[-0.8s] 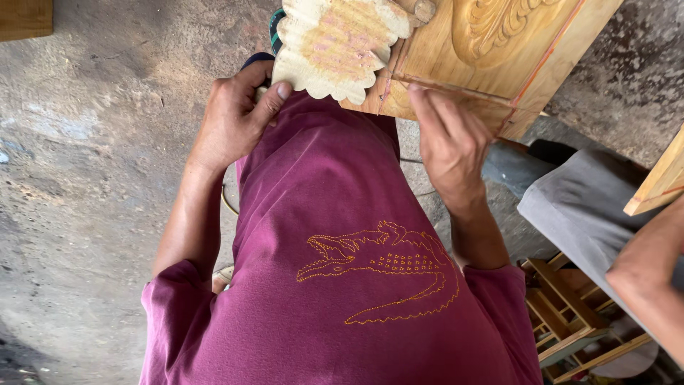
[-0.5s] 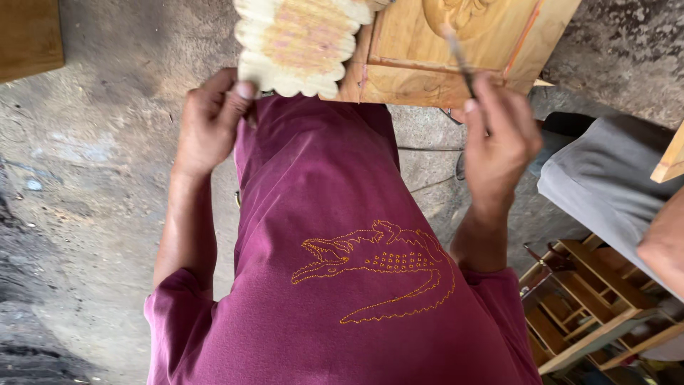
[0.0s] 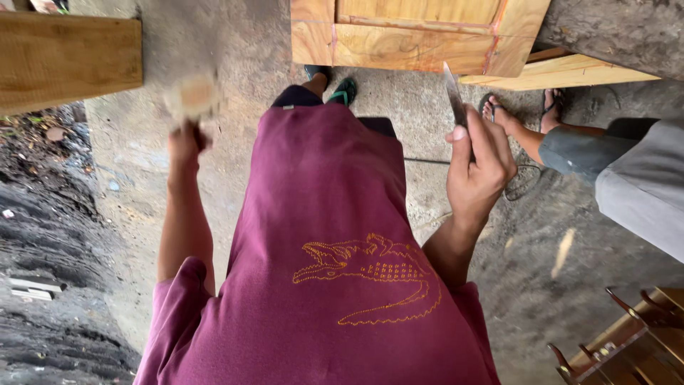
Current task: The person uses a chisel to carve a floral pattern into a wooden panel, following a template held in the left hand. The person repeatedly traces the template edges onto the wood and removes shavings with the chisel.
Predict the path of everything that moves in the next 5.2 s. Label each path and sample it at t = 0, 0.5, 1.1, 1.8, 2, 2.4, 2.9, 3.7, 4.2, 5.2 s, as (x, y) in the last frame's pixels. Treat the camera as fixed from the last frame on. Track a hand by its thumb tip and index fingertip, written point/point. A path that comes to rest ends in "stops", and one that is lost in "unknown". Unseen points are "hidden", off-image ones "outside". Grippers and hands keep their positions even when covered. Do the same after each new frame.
scalloped pale wooden template: (196, 94) (174, 150) (154, 91) (151, 101) (146, 94) hidden hidden hidden hidden hidden
knife-like chisel with dark handle: (455, 98) (437, 94) (392, 30) outside (303, 3) (335, 22) (366, 47) (363, 50) (356, 51) (409, 29)
left hand: (186, 103)/(203, 117) (166, 155)/(182, 164) (150, 105)/(163, 115) (138, 112)/(155, 114) (134, 100)/(153, 101) (146, 55)/(162, 55) (248, 20)/(255, 24) (264, 22)/(261, 33) stops
right hand: (463, 126)/(471, 107) (451, 119)/(455, 102) (438, 43)/(423, 30) outside outside (377, 14)/(361, 3) (413, 60)/(403, 48) (400, 60)/(387, 45) (391, 67)/(375, 51) (423, 58)/(412, 48)

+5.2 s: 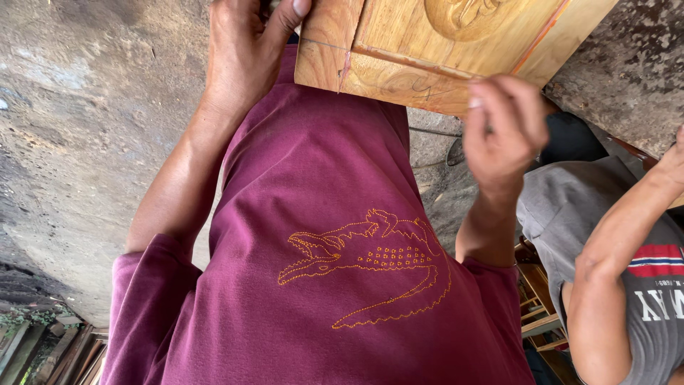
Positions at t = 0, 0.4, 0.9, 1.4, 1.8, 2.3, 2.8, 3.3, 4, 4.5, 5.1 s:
scalloped pale wooden template: hidden outside outside (186, 22) (243, 252) (216, 159) (252, 238) (250, 236) (259, 215) (256, 201) (246, 198)
knife-like chisel with dark handle: (478, 59) (508, 58) (487, 69) (466, 46) outside (368, 15) (334, 53) (324, 98) (317, 28) (304, 19) (280, 5)
left hand: outside/(298, 3) (322, 4)/outside (302, 17)/(287, 3) (182, 86)/(210, 77) (208, 244)/(214, 241) (207, 162)/(220, 170) (242, 228)/(250, 230) (233, 232)/(252, 233) (242, 210)/(256, 214) (240, 198)/(259, 203) (229, 187)/(250, 197)
right hand: (480, 93)/(474, 81) (514, 88)/(530, 71) (492, 83)/(514, 57) (474, 74)/(479, 44) (427, 33)/(426, 5) (343, 54)/(327, 12) (348, 64)/(333, 43) (340, 97)/(325, 83) (328, 32)/(312, 16) (316, 17)/(299, 4) (284, 5)/outside

